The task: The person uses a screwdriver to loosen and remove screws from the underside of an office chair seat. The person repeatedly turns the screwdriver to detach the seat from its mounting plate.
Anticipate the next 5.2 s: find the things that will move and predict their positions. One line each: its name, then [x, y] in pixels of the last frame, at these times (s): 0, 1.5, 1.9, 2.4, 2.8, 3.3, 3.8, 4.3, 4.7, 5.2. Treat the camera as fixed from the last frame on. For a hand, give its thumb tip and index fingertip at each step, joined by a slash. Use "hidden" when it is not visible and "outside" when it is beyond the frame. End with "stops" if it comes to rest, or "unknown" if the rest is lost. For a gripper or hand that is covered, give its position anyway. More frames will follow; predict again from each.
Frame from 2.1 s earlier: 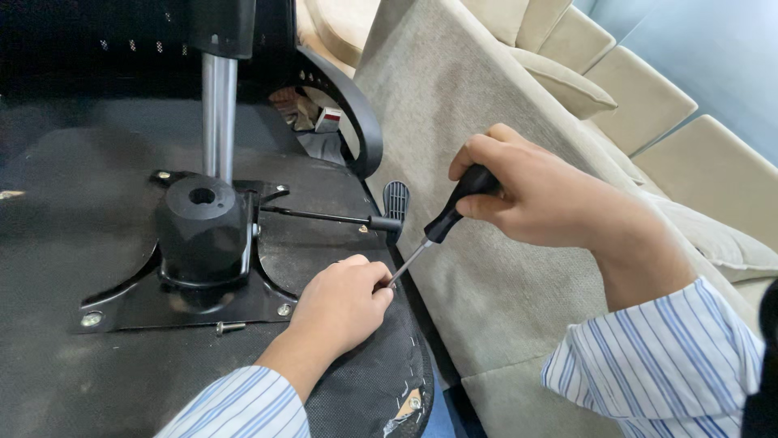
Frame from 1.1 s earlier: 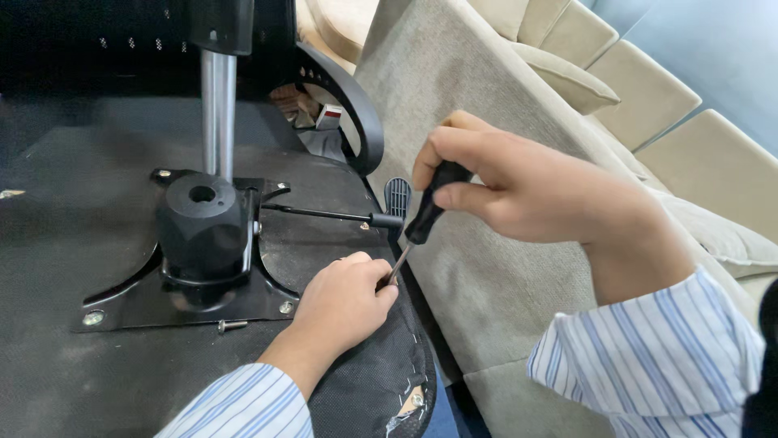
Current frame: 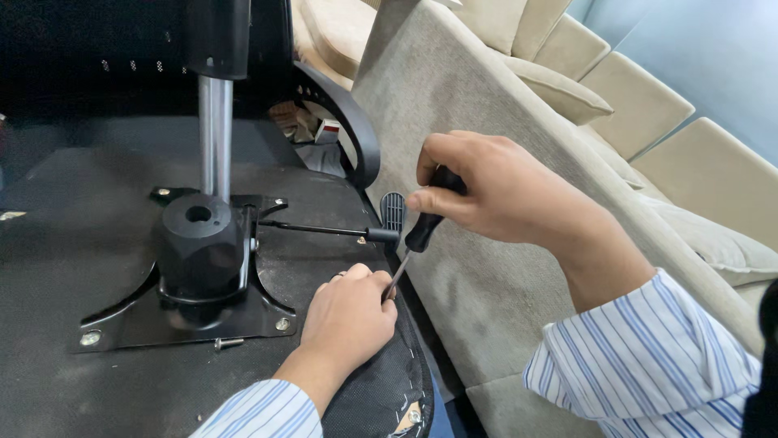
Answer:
right hand: [412, 206]/[430, 180] [440, 207]/[447, 191] [441, 209]/[456, 196] [432, 203]/[433, 186] [426, 195]/[436, 185] [422, 198]/[416, 182] [420, 203]/[410, 186] [429, 206]/[400, 160] [404, 191]/[421, 172] [399, 189]/[408, 172]

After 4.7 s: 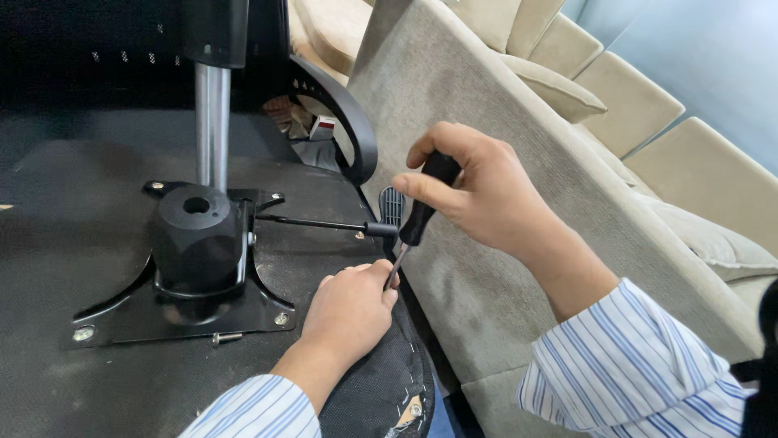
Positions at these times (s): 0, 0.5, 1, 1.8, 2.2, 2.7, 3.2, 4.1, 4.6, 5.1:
right hand: [403, 186]/[420, 167] [399, 183]/[407, 166] [409, 175]/[422, 165] [438, 194]/[414, 139] [437, 176]/[427, 135] [436, 189]/[434, 148] [424, 195]/[426, 156] [443, 215]/[407, 180] [442, 212]/[422, 198] [445, 222]/[432, 198]

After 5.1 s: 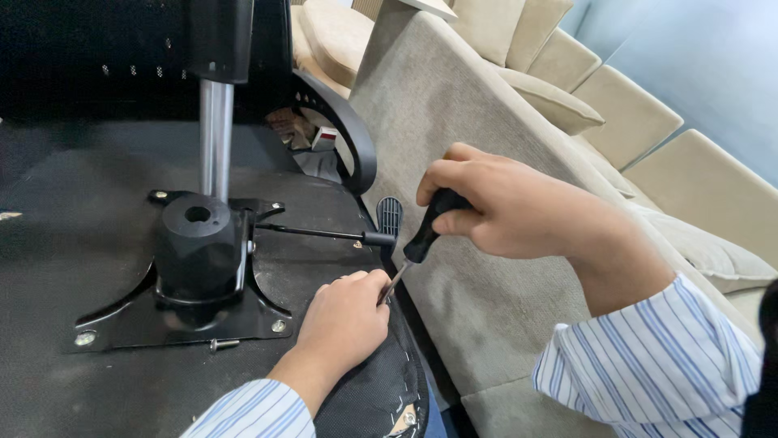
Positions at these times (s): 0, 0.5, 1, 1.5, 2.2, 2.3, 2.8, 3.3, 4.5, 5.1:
left hand: [384, 302]/[384, 295] [385, 304]/[384, 297] [385, 306]/[385, 296] [386, 306]/[386, 296] [388, 307]/[387, 299] [389, 306]/[388, 298] [386, 302]/[387, 297] [388, 302]/[389, 295] [391, 300]/[389, 293] [429, 253]/[420, 237]
right hand: [439, 231]/[426, 207] [438, 223]/[430, 204] [432, 214]/[438, 201] [450, 210]/[454, 209] [447, 228]/[420, 207] [464, 217]/[432, 209] [432, 217]/[406, 206] [443, 219]/[408, 190] [435, 222]/[426, 208] [426, 228]/[425, 203]

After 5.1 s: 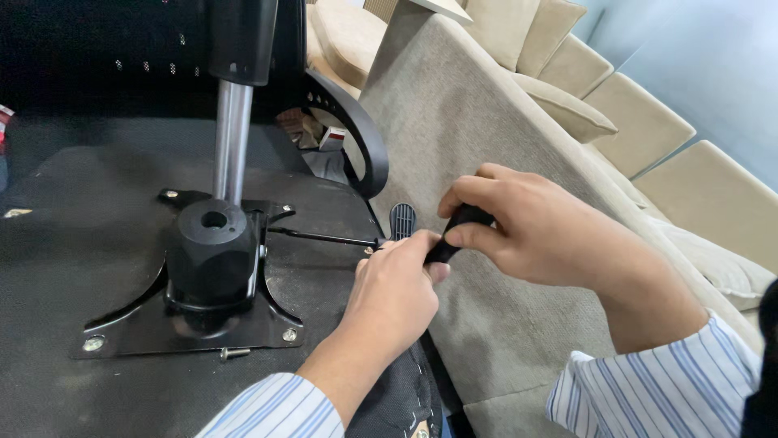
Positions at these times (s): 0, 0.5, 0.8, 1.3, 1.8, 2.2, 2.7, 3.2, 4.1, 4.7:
left hand: [445, 265]/[436, 248] [453, 259]/[445, 241] [456, 268]/[443, 244] [461, 276]/[450, 247] [462, 277]/[449, 240] [465, 270]/[453, 228] [455, 271]/[449, 248] [451, 271]/[448, 244] [457, 274]/[445, 256] [451, 277]/[443, 261]
right hand: [446, 240]/[445, 214] [454, 243]/[447, 220] [453, 243]/[451, 217] [457, 256]/[458, 223] [444, 230]/[452, 216] [442, 223]/[461, 218] [445, 235]/[474, 226] [453, 245]/[443, 222] [445, 255]/[442, 223] [459, 265]/[451, 232]

